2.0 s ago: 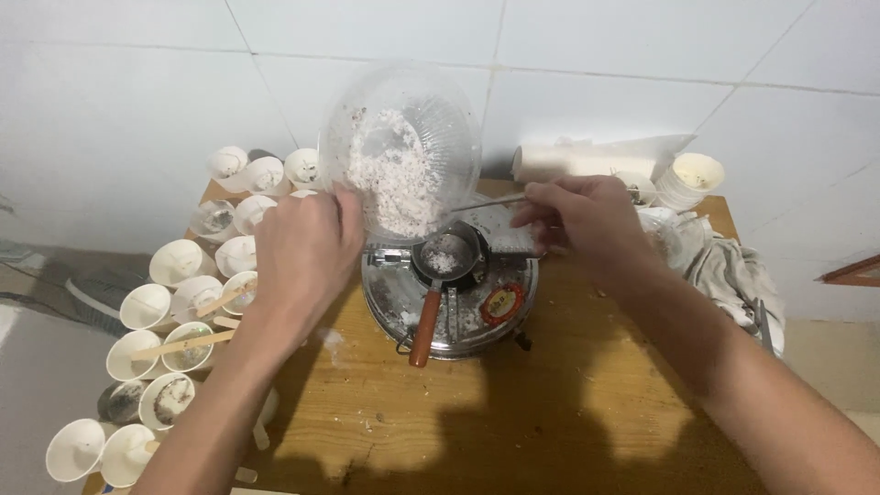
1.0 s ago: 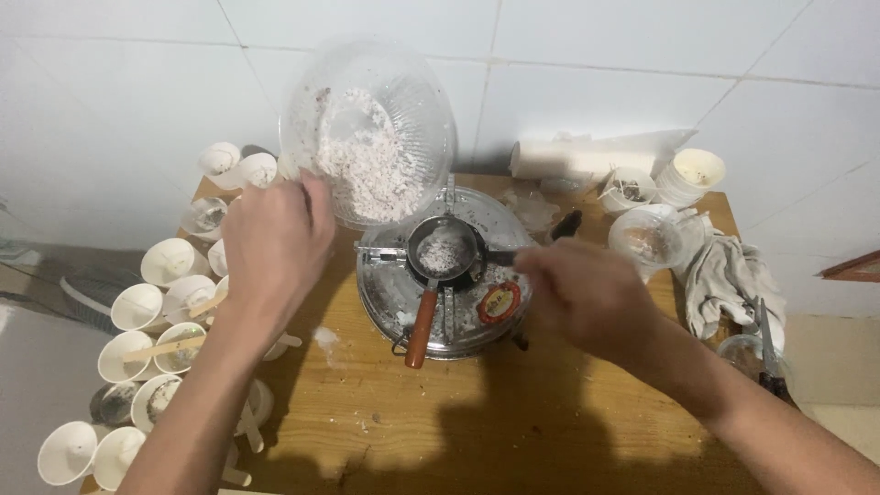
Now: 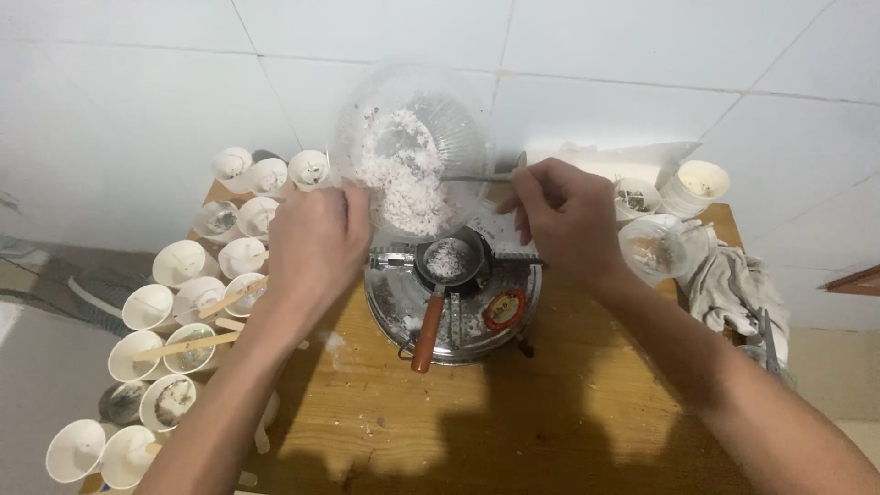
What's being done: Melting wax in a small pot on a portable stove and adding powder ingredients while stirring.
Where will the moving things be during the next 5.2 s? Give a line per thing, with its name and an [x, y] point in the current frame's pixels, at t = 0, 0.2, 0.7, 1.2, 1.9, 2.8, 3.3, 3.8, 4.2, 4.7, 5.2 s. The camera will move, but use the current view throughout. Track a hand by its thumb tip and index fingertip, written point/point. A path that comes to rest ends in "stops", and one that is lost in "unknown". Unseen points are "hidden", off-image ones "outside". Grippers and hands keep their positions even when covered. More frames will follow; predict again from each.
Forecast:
clear plastic bowl of white wax flakes: [410, 151] [415, 149] [409, 148] [396, 141] [386, 135] [416, 154] [414, 158] [421, 160] [424, 163] [428, 165] [431, 171]
thin metal spoon: [474, 179] [471, 193] [470, 192] [497, 217] [482, 270] [435, 234] [451, 255] [455, 258] [476, 263] [469, 252] [471, 229]
left hand: [355, 193]/[364, 253] [355, 189]/[364, 248] [358, 195]/[360, 250] [341, 182]/[346, 239] [327, 179]/[339, 233] [366, 206]/[364, 259] [361, 211]/[361, 263] [369, 210]/[367, 261] [369, 213]/[364, 263] stops
right hand: [519, 169]/[507, 193] [516, 181]/[503, 196] [512, 178]/[499, 194] [550, 203]/[540, 220] [494, 298]/[497, 287] [468, 270]/[451, 259] [487, 297]/[470, 284] [490, 298]/[471, 287] [511, 302]/[491, 288] [501, 284]/[479, 269] [509, 252]/[485, 241]

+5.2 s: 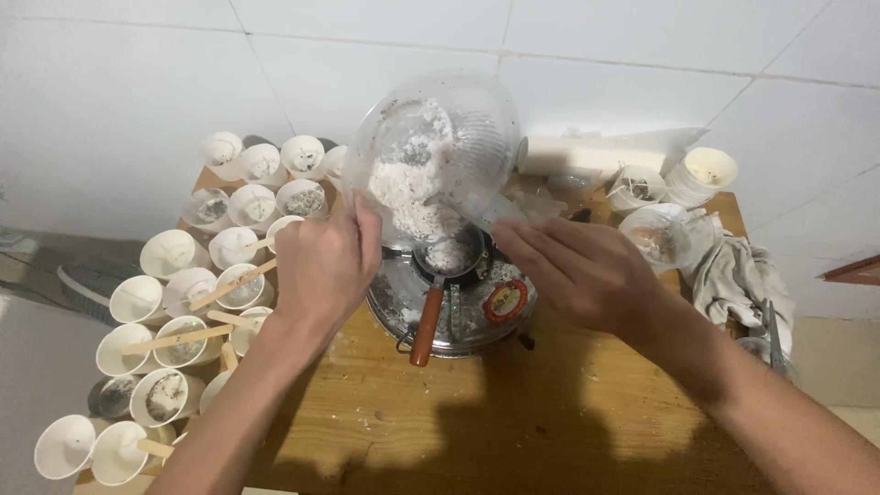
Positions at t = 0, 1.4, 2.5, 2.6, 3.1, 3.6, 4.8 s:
clear plastic bowl of white wax flakes: [432, 159] [428, 159] [436, 172] [440, 172] [439, 175] [442, 176] [448, 179]
thin metal spoon: [474, 221] [496, 224] [504, 229] [507, 214] [494, 239] [489, 249] [508, 226]
right hand: [514, 245]/[489, 234] [527, 251]/[509, 237] [535, 249]/[536, 242] [539, 237]/[539, 234] [516, 266]/[516, 258] [519, 288]/[507, 278] [527, 265]/[532, 267]

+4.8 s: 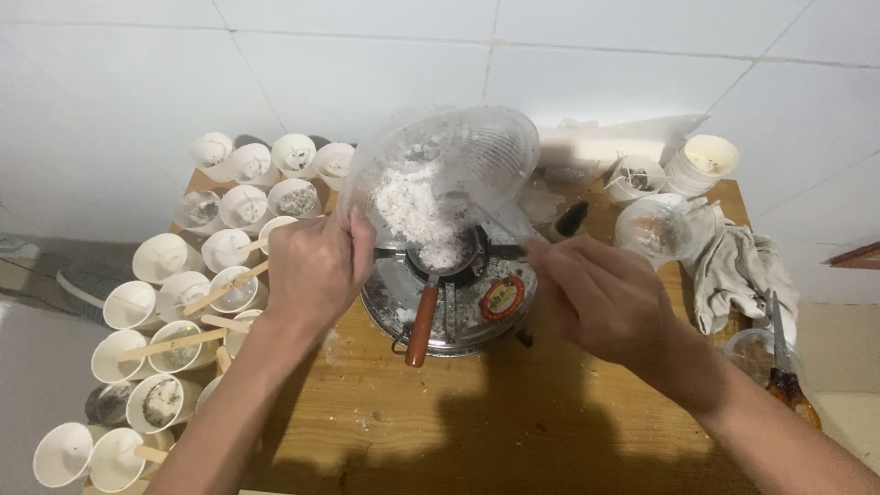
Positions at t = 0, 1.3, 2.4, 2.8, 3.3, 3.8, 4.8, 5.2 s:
clear plastic bowl of white wax flakes: [437, 176] [442, 177] [443, 177] [446, 174] [428, 155] [398, 149] [641, 298] [672, 337]
thin metal spoon: [498, 224] [496, 240] [478, 262] [485, 261] [495, 233] [492, 193] [732, 320] [728, 443]
left hand: [360, 215]/[353, 257] [361, 211]/[357, 258] [364, 218]/[355, 260] [361, 213]/[369, 208] [361, 205]/[354, 256] [343, 192]/[362, 253] [521, 313]/[511, 405] [572, 379]/[549, 430]
right hand: [517, 264]/[523, 265] [514, 278]/[520, 273] [487, 293]/[497, 292] [502, 308]/[508, 295] [516, 271]/[526, 273] [544, 205]/[537, 213] [849, 328]/[838, 351] [855, 491]/outside

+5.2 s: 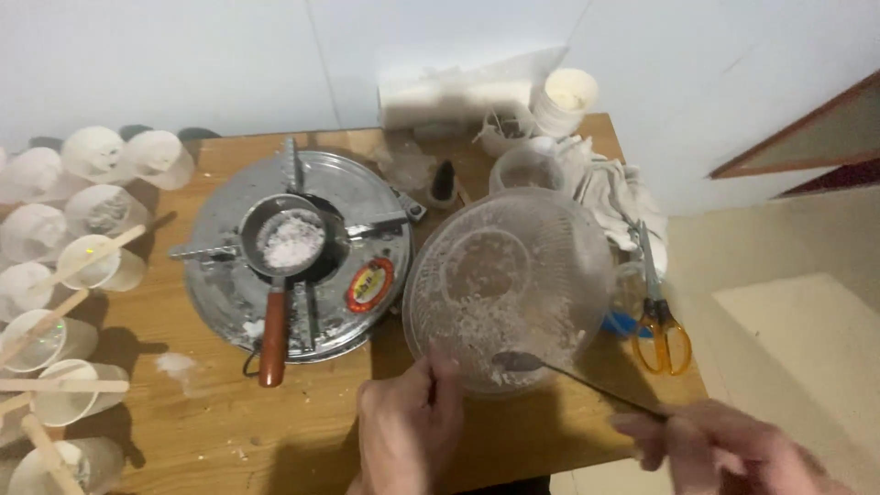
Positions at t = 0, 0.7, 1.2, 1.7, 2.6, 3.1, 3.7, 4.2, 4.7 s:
clear plastic bowl of white wax flakes: [509, 293] [504, 305] [498, 315] stops
thin metal spoon: [584, 384] [600, 379] [558, 322] [428, 202] [296, 235] [291, 215] [301, 220] [289, 226] [288, 229]
left hand: [441, 353]/[425, 411] [443, 354]/[425, 420] [451, 326]/[452, 406] [262, 374]/[191, 356] [268, 361]/[259, 386] [245, 330]/[262, 377] [245, 340]/[262, 370] [240, 336]/[265, 372] [250, 336]/[255, 389]
right hand: [688, 404]/[666, 434] [665, 398]/[678, 398] [611, 335]/[617, 337] [470, 189]/[477, 178] [310, 240]/[310, 229] [305, 209]/[312, 210] [318, 222]/[317, 221] [303, 222]/[301, 225] [301, 224]/[308, 228]

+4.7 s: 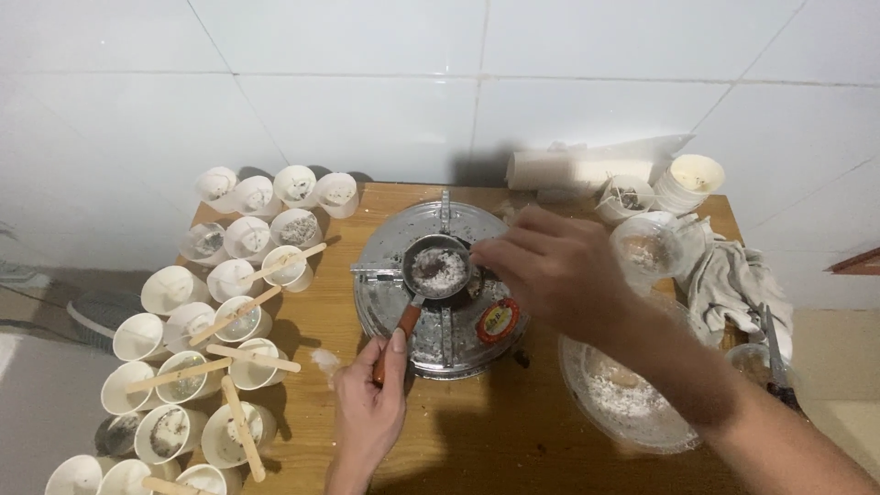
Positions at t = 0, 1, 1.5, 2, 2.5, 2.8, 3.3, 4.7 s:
thin metal spoon: [466, 257] [486, 257] [474, 277] [467, 280] [474, 284] [460, 284] [470, 287] [464, 282]
right hand: [476, 254]/[482, 259] [496, 261]/[498, 266] [494, 281]/[486, 290] [491, 282]/[484, 289] [498, 285]/[487, 294] [483, 283]/[474, 291] [496, 288]/[483, 295] [472, 289]/[475, 285]

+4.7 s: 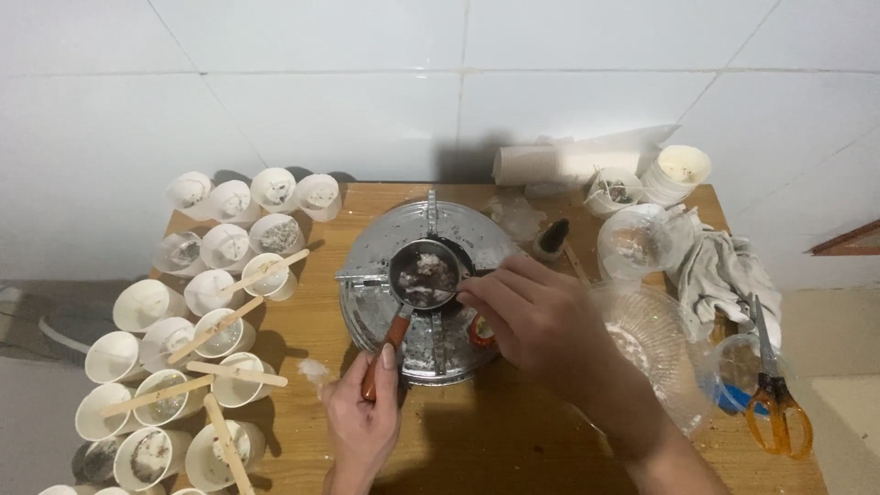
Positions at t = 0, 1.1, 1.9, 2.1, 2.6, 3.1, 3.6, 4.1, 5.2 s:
thin metal spoon: [455, 290] [455, 275] [467, 276] [448, 298] [458, 301] [460, 302] [468, 297] [471, 283] [449, 289]
left hand: [390, 358]/[387, 394] [392, 360]/[393, 387] [393, 361]/[401, 381] [392, 361]/[398, 384] [384, 361]/[387, 394] stops
right hand: [463, 297]/[467, 293] [466, 298]/[462, 283] [474, 285]/[480, 278] [455, 308]/[458, 300] [472, 317]/[472, 309] [474, 328]/[472, 317] [484, 309]/[484, 307] [485, 290]/[500, 304] [456, 295]/[466, 300]

